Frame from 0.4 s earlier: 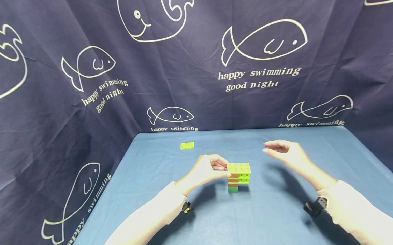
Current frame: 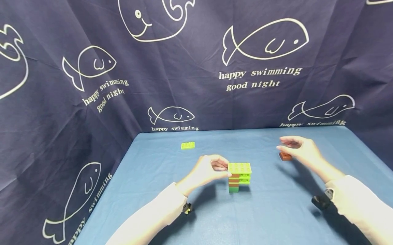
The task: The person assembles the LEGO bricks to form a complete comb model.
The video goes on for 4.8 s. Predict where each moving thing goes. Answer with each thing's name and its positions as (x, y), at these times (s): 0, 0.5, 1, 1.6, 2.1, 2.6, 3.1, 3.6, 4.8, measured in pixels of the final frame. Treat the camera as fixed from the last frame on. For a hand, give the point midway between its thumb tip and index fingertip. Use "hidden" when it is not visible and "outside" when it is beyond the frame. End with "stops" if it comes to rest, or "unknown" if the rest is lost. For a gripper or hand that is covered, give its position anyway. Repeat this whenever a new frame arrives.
orange square LEGO brick: (286, 157) (286, 157) (285, 154) (285, 155) (286, 157) (284, 156) (272, 149) (265, 147) (238, 156)
right hand: (284, 144) (287, 148) (287, 152) (289, 154) (290, 156) (287, 155) (276, 148) (268, 146) (242, 156)

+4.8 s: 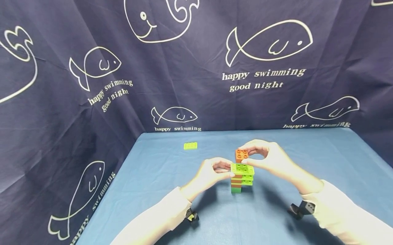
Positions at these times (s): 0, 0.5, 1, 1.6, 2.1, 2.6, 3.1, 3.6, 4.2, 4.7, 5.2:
orange square LEGO brick: (241, 156) (237, 163) (237, 165) stops
left hand: (237, 170) (237, 171) (237, 170) (237, 167) (237, 165) (237, 166) (237, 167) (236, 167) (226, 161) (208, 150) (195, 145)
right hand: (245, 156) (240, 164) (240, 165) (239, 166) (238, 165) (239, 167) stops

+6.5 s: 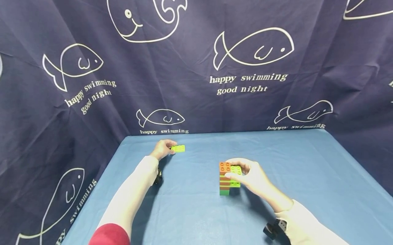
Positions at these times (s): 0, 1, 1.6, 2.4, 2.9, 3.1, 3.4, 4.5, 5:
lime green flat LEGO brick: (178, 148) (181, 145) (203, 142) (228, 156) (232, 164) stops
left hand: (179, 150) (182, 146) (203, 144) (227, 155) (231, 164) stops

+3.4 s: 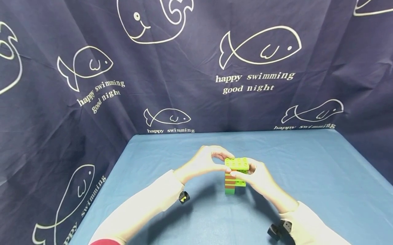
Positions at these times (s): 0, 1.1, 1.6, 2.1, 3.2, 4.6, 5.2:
green and orange LEGO comb assembly: (233, 181) (233, 180) (233, 179) (233, 180) (234, 178) (232, 170) (231, 162)
orange square LEGO brick: (229, 172) (230, 172) (230, 172) (230, 173) (230, 172) (229, 160) (228, 148)
lime green flat LEGO brick: (236, 163) (236, 163) (236, 163) (236, 164) (236, 165) (235, 153) (233, 143)
left hand: (237, 165) (235, 164) (234, 164) (234, 166) (228, 168) (229, 165) (228, 157)
right hand: (237, 169) (238, 163) (238, 164) (238, 165) (248, 167) (248, 165) (245, 155)

